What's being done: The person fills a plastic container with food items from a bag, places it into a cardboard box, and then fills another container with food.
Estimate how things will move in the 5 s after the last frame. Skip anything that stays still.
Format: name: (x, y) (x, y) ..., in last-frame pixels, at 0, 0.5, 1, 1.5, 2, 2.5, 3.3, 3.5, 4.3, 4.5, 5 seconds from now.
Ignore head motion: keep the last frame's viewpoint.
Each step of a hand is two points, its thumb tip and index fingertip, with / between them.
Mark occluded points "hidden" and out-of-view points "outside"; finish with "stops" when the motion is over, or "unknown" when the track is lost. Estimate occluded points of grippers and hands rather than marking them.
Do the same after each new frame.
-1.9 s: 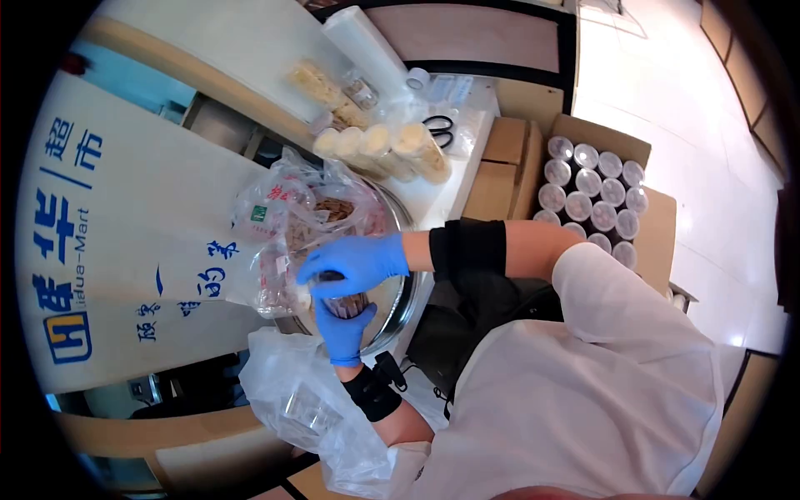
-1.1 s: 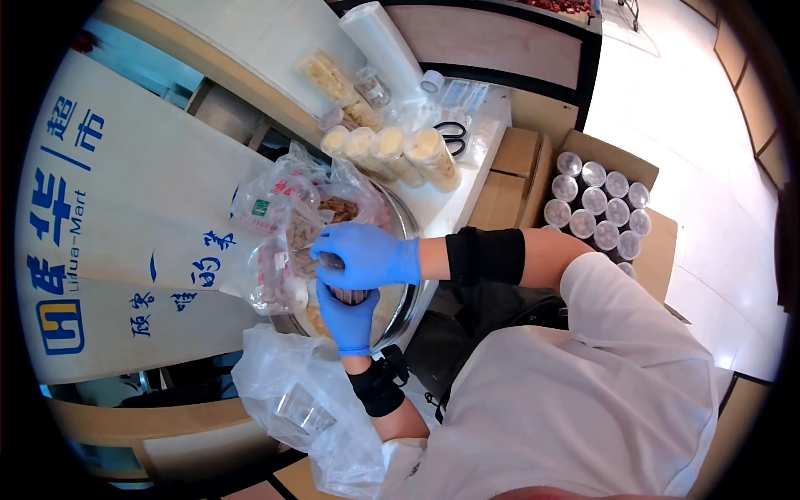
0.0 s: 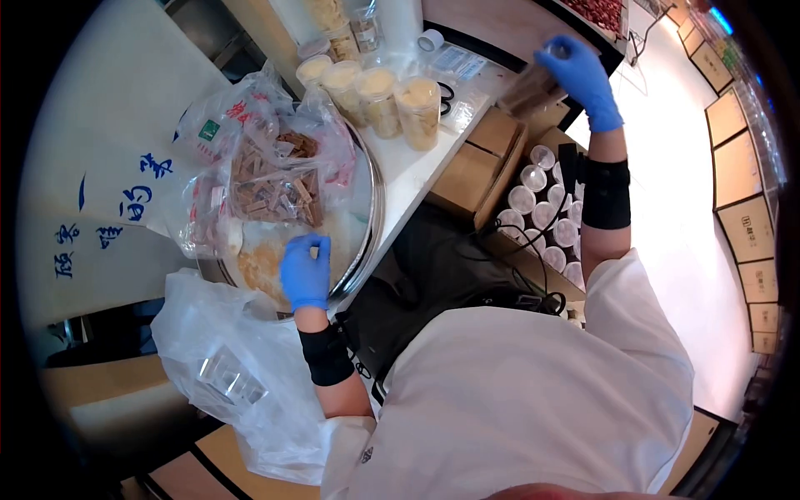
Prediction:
clear jar full of brown sticks: (530, 90) (495, 113) stops
clear plastic jar: hidden hidden hidden hidden hidden hidden hidden hidden (218, 385) (218, 368) (214, 376)
left hand: (325, 237)/(317, 236) (330, 243)/(318, 244) (313, 258)/(307, 260) (288, 262)/(285, 265) (284, 459)/(272, 455) outside unknown
right hand: (537, 51)/(549, 47) (481, 78)/(500, 70) (443, 55)/(451, 50) (416, 53)/(390, 23) outside unknown

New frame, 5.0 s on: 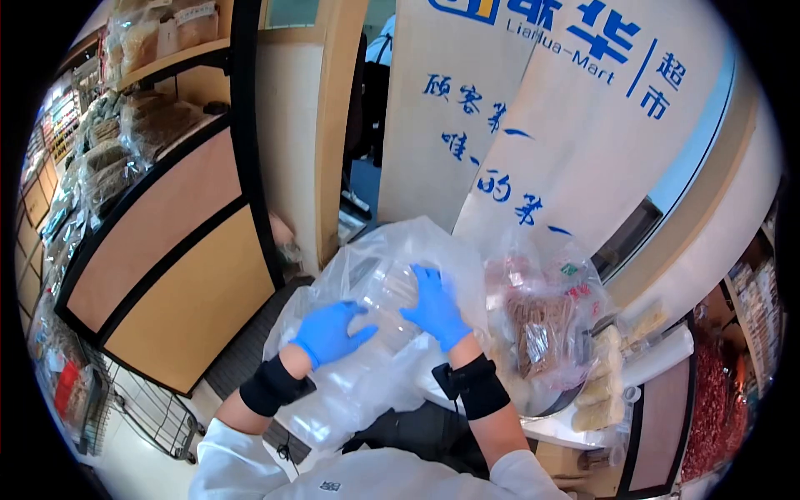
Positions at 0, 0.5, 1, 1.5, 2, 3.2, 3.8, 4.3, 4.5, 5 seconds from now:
clear plastic jar: (398, 294) (448, 336) (578, 367) (559, 379) (525, 334) (525, 326) (517, 329) (532, 332) (533, 336) (526, 348)
clear round plastic lid: hidden (485, 271) (587, 322) (637, 347) (509, 393) stops
small bunch of brown sticks: hidden hidden hidden hidden hidden hidden (585, 340) (565, 336) (541, 345) (519, 350)
left hand: (373, 327)/(363, 310) (306, 298)/(357, 298) (549, 397)/(563, 334) (555, 364)/(568, 364) (502, 320)/(512, 324) (506, 314)/(519, 329) (492, 311)/(492, 313) (508, 313)/(504, 313) (513, 316)/(508, 313) (513, 318)/(509, 321)
right hand: (402, 307)/(417, 264) (433, 370)/(449, 298) (616, 352)/(622, 316) (665, 360)/(658, 339) (534, 381)/(538, 389) (552, 349)/(555, 342) (591, 343)/(594, 339) (577, 337)/(578, 334) (570, 339)/(570, 335) (556, 349)/(559, 346)

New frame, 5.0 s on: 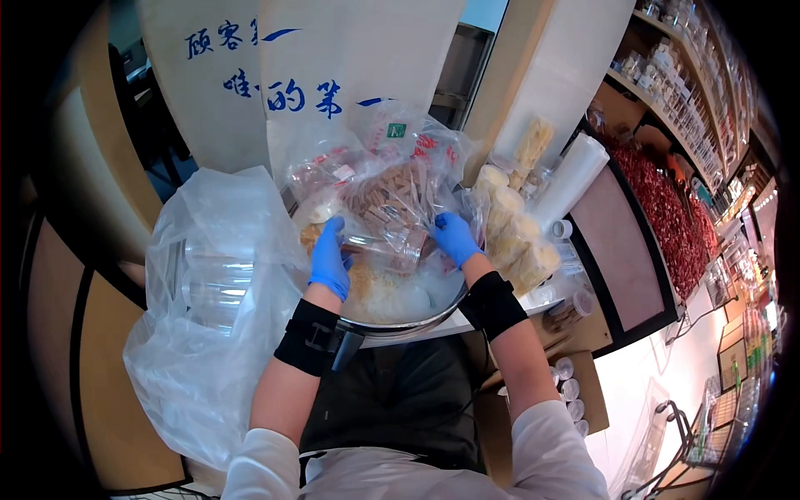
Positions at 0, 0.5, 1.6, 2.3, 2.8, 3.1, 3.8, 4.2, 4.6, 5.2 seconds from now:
clear plastic jar: (379, 240) (385, 245) (369, 229) (386, 241) (383, 244) (383, 245) (370, 239) (371, 239) (384, 218) (387, 222)
small bunch of brown sticks: hidden (436, 214) (415, 211) hidden hidden hidden hidden hidden hidden hidden
left hand: (336, 214)/(344, 220) (341, 214)/(350, 222) (320, 215)/(333, 220) (336, 208)/(352, 211) (341, 213)/(347, 215) (340, 214)/(347, 216) (323, 212)/(331, 219) (324, 212)/(330, 220) (334, 205)/(337, 209) (340, 209)/(343, 208)
right hand: (430, 222)/(434, 218) (433, 220)/(439, 211) (432, 201)/(427, 198) (435, 218)/(433, 213) (428, 223)/(424, 211) (426, 221)/(425, 216) (432, 227)/(422, 209) (431, 221)/(429, 214) stops

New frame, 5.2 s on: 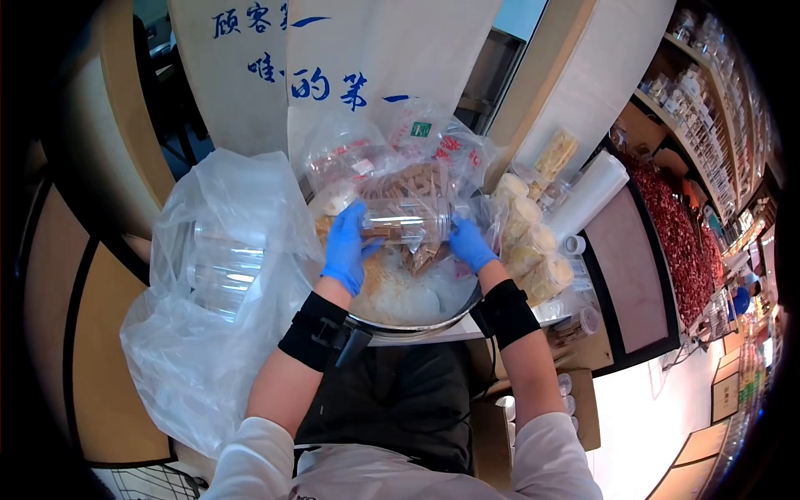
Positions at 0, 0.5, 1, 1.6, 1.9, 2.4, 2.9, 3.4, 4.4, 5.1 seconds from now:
small bunch of brown sticks: hidden (454, 221) (447, 202) hidden hidden hidden hidden hidden hidden hidden
small bunch of brown sticks: hidden hidden hidden hidden hidden hidden hidden hidden (471, 213) (421, 241)
left hand: (358, 203)/(362, 202) (358, 205)/(361, 201) (350, 205)/(344, 197) (358, 200)/(358, 185) (357, 199)/(355, 183) (360, 206)/(356, 187) (359, 207)/(360, 199) (349, 208)/(357, 206) (352, 204)/(365, 208) (361, 204)/(371, 210)
right hand: (445, 227)/(446, 216) (449, 219)/(452, 217) (460, 200)/(460, 194) (475, 200)/(469, 201) (447, 228)/(446, 220) (446, 229)/(446, 222) (446, 228)/(448, 223) (445, 230)/(443, 222) (457, 206)/(461, 200) (421, 242)/(418, 235)

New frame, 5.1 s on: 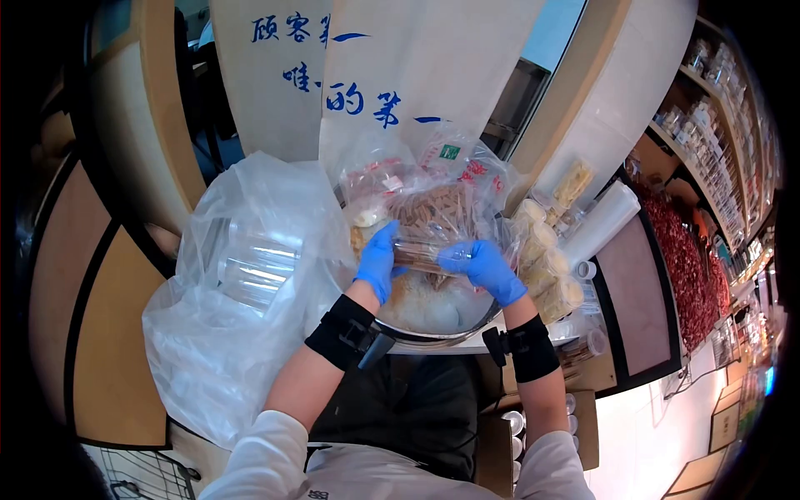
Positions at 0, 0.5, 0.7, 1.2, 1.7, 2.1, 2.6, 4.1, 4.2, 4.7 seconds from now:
clear plastic jar: (431, 251) (432, 249) (427, 232) (434, 255) (434, 255) (429, 251) (427, 251) (437, 258) stops
left hand: (394, 218)/(401, 224) (394, 216)/(407, 220) (379, 214)/(402, 215) (394, 225)/(405, 234) (399, 223)/(404, 229) (391, 221)/(400, 227) (389, 221)/(398, 228) (404, 221)/(410, 215) (405, 221)/(412, 214) (409, 217)/(422, 212)
right hand: (447, 257)/(444, 251) (463, 260)/(447, 246) (495, 222)/(487, 215) (473, 246)/(471, 246) (469, 247)/(470, 243) (464, 250)/(466, 248) (470, 249)/(471, 246) (461, 274)/(446, 253) (467, 271)/(446, 251) (459, 281)/(439, 258)

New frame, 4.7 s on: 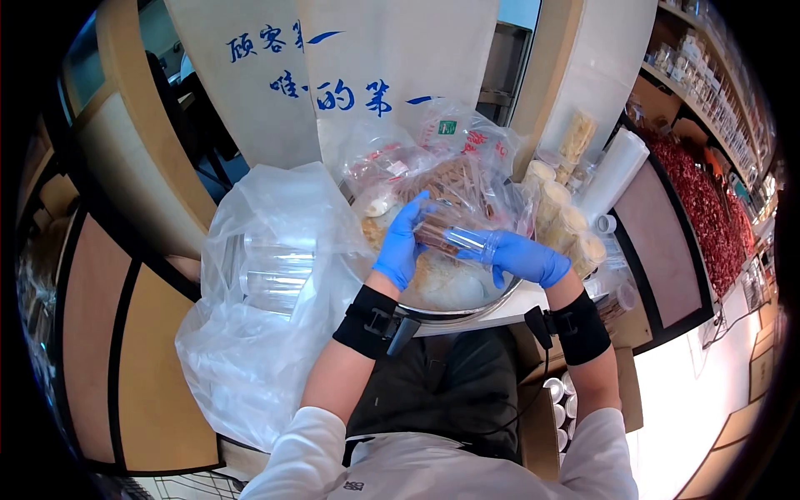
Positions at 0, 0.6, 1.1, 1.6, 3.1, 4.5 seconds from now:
clear plastic jar: (452, 234) (448, 230) (450, 231) (461, 246) (474, 262) (409, 263)
left hand: (415, 199)/(428, 191) (404, 197)/(420, 190) (408, 197)/(424, 189) (420, 200)/(439, 190) (470, 284)/(475, 232) (431, 282)/(405, 238)
right hand: (472, 253)/(449, 234) (488, 234)/(474, 237) (480, 243)/(462, 230) (478, 300)/(450, 249) (529, 301)/(526, 277) (609, 346)/(608, 341)

